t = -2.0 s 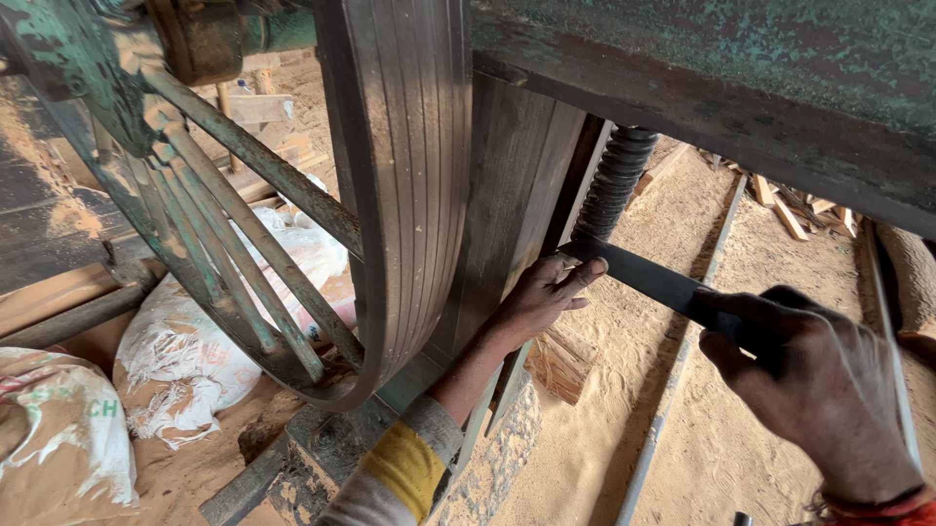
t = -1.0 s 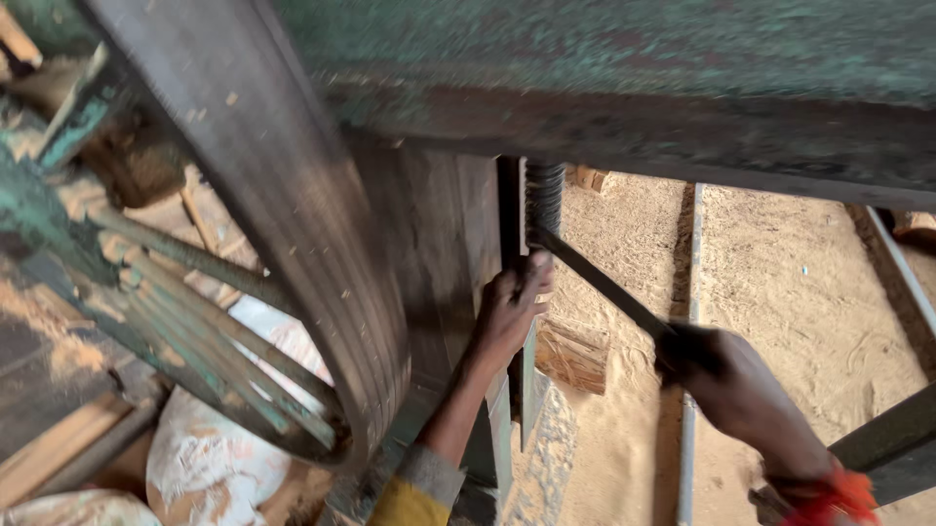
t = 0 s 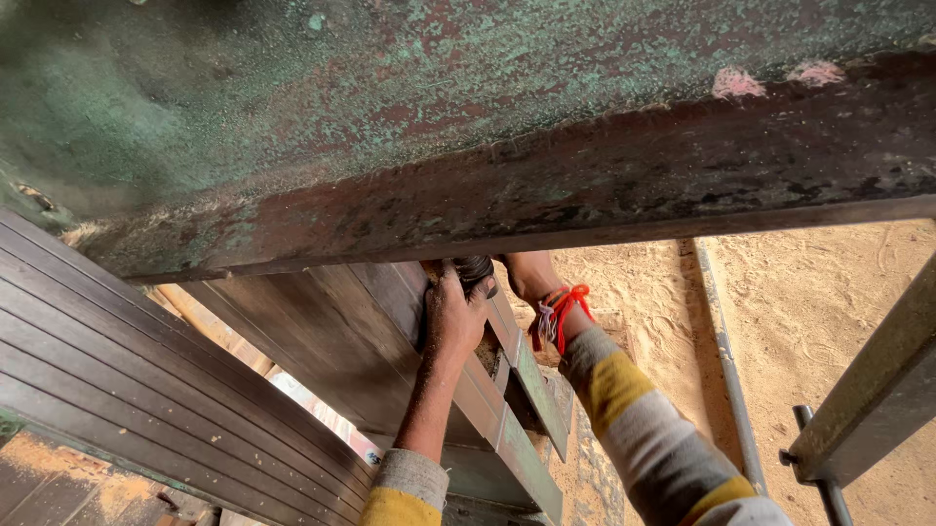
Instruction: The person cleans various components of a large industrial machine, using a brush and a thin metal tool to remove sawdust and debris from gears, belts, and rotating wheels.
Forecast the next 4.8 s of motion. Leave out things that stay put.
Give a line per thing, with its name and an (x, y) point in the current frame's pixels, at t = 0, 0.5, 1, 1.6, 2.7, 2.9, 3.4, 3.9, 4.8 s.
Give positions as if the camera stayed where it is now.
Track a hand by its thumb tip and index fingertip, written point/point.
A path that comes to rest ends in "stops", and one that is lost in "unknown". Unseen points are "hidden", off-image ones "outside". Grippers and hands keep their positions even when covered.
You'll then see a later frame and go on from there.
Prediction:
flat dark metal scraper blade: hidden hidden hidden hidden (579, 313) (576, 323) (592, 266) (537, 252) (554, 247)
left hand: (494, 276)/(452, 246) (503, 273)/(459, 244) (500, 273)/(456, 244) (497, 280)/(450, 243) (482, 281)/(459, 263) (483, 280)/(452, 256) (474, 283)/(441, 253) (477, 286)/(451, 259) (477, 296)/(457, 260)
right hand: (496, 230)/(491, 228) (509, 241)/(505, 234) (498, 242)/(498, 235) (516, 237)/(509, 232) (501, 258)/(527, 256) (499, 262)/(525, 262) (515, 257)/(527, 255) (497, 251)/(503, 248) (494, 262)/(499, 259)

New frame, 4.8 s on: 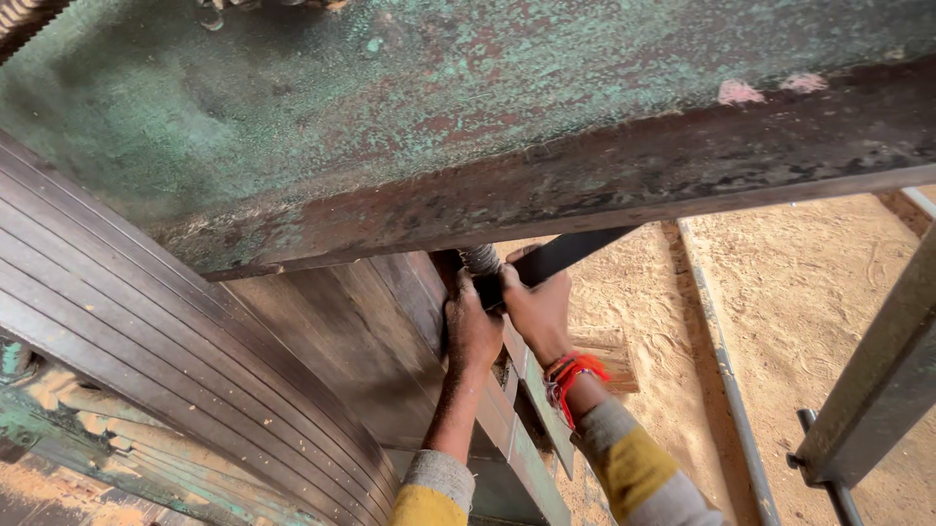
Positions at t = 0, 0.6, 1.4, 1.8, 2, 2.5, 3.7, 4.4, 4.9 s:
flat dark metal scraper blade: (567, 251) (594, 276) (569, 268) (614, 252) (599, 253) (605, 265) (605, 287) (564, 264) (552, 264)
left hand: (496, 300)/(476, 268) (497, 298)/(469, 264) (499, 291)/(478, 271) (495, 260)/(474, 249) (496, 262)/(474, 247) (497, 265)/(471, 248) (494, 259)/(468, 247) (496, 259)/(470, 253) (493, 262)/(466, 260)
right hand: (511, 268)/(516, 265) (520, 274)/(530, 268) (502, 279)/(515, 273) (544, 244)/(544, 241) (531, 245)/(529, 242) (535, 253)/(530, 249) (532, 263)/(530, 262) (533, 257)/(536, 262) (524, 259)/(532, 258)

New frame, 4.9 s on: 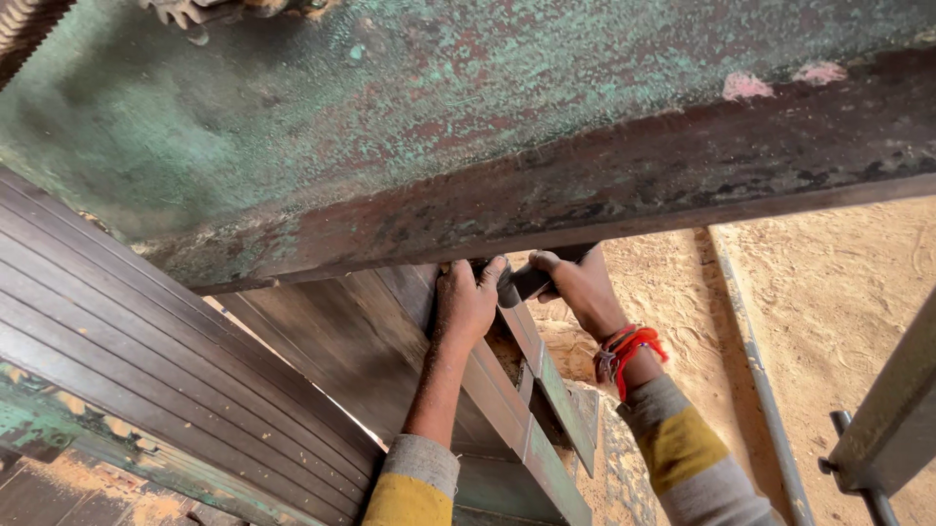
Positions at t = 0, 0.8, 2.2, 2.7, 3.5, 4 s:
flat dark metal scraper blade: (563, 260) (601, 292) (620, 299) (801, 412) (870, 485) outside
left hand: (502, 259)/(475, 256) (493, 260)/(472, 246) (494, 236)/(460, 213) (737, 474)/(680, 410) outside outside/(677, 514)
right hand: (533, 255)/(543, 253) (525, 285)/(537, 279) (613, 357)/(611, 339) (840, 473)/(843, 423) outside/(905, 484) outside

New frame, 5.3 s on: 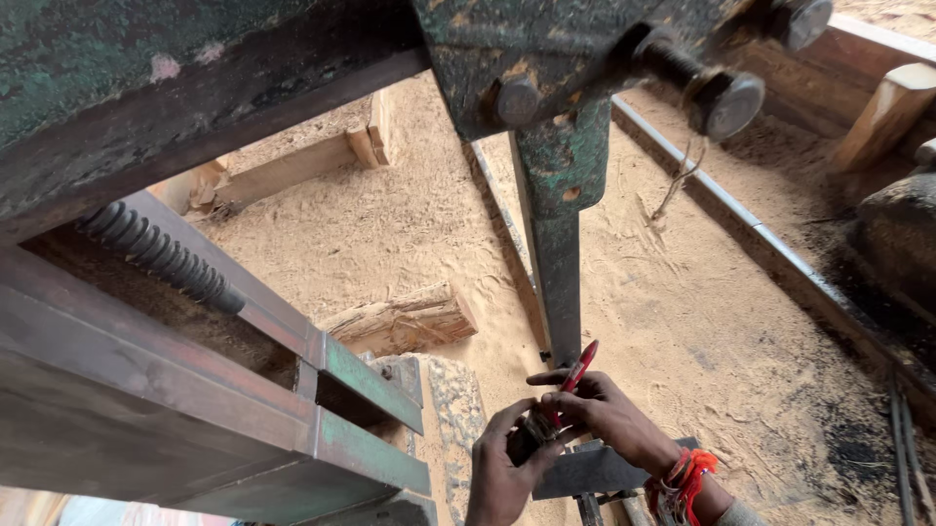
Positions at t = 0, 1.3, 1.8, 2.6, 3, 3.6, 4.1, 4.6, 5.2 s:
red-handled paintbrush: (553, 413) (556, 427) (580, 421) (190, 245) hidden hidden hidden hidden (228, 235)
left hand: (558, 439)/(534, 400) (536, 454)/(516, 431) (410, 406)/(367, 386) (203, 287)/(147, 264) (204, 291)/(157, 289) (210, 293)/(159, 304) (214, 300)/(158, 302) stops
right hand: (549, 394)/(532, 385) (550, 418)/(543, 417) (565, 396)/(565, 390) (229, 241)/(225, 229) (287, 192)/(284, 185) (270, 214)/(274, 208) (282, 216)/(282, 225) (289, 215)/(291, 220) (269, 230)/(269, 237)

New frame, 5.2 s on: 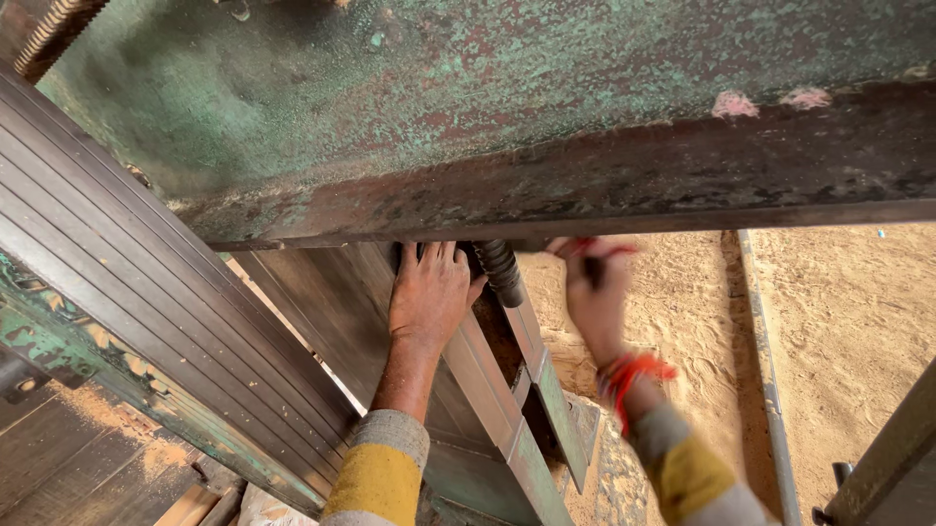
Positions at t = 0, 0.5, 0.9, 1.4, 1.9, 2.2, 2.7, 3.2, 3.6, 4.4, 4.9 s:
red-handled paintbrush: (573, 247) (582, 249) (587, 251) (578, 252) (554, 280) (534, 307) (568, 275) (543, 290) (614, 240) (577, 383) (582, 394)
left hand: (483, 280)/(442, 261) (480, 284)/(441, 260) (481, 282)/(442, 254) (480, 283)/(444, 244) (481, 288)/(448, 239) (479, 289)/(441, 243) (474, 290)/(438, 249) (468, 295)/(432, 252) (477, 290)/(435, 251) (452, 292)/(409, 272) (448, 294)/(404, 275)
right hand: (567, 240)/(561, 246) (570, 248)/(571, 247) (574, 246)/(572, 240) (566, 250)/(565, 250) (557, 267)/(559, 271) (528, 309)/(531, 311) (559, 281)/(559, 275) (544, 291)/(539, 285) (628, 236)/(611, 235) (595, 366)/(584, 375) (598, 376)/(586, 386)

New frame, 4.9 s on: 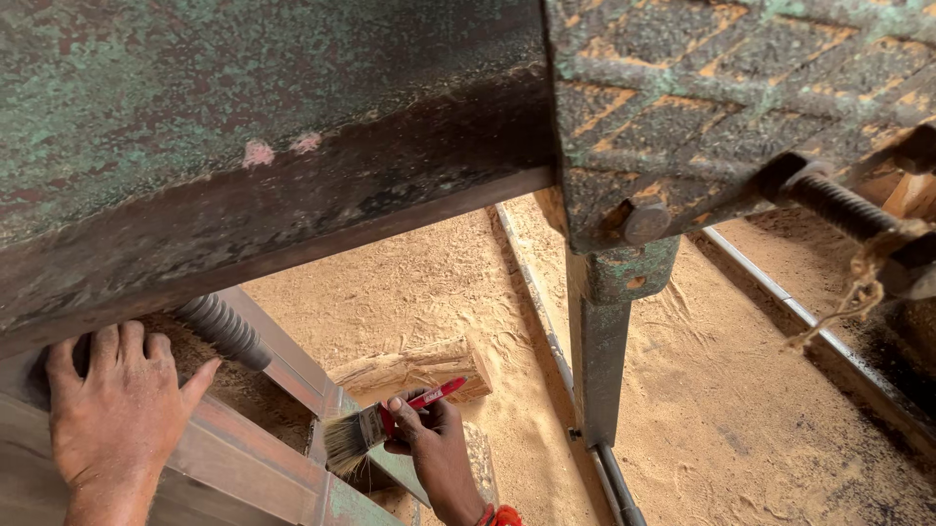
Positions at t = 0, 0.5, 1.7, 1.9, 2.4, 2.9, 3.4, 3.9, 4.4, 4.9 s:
red-handled paintbrush: (388, 418) (392, 412) (318, 502) (296, 472) (171, 416) (236, 360) (234, 373) (284, 370) (327, 272) hidden
left hand: (207, 372)/(136, 371) (222, 373)/(141, 358) outside/(335, 478) (321, 482)/(308, 459) (194, 387)/(168, 400) (233, 332)/(248, 328) (231, 344)/(230, 343) (272, 365)/(276, 339) (222, 363)/(163, 311) (256, 336)/(170, 306)
right hand: (395, 395)/(393, 408) (400, 401)/(392, 408) (292, 510)/(314, 482) (385, 443)/(380, 416) (455, 387)/(449, 369) (459, 401)/(453, 395) (470, 392)/(463, 391) (374, 406)/(379, 340) (324, 277)/(323, 260) (327, 229)/(325, 226)

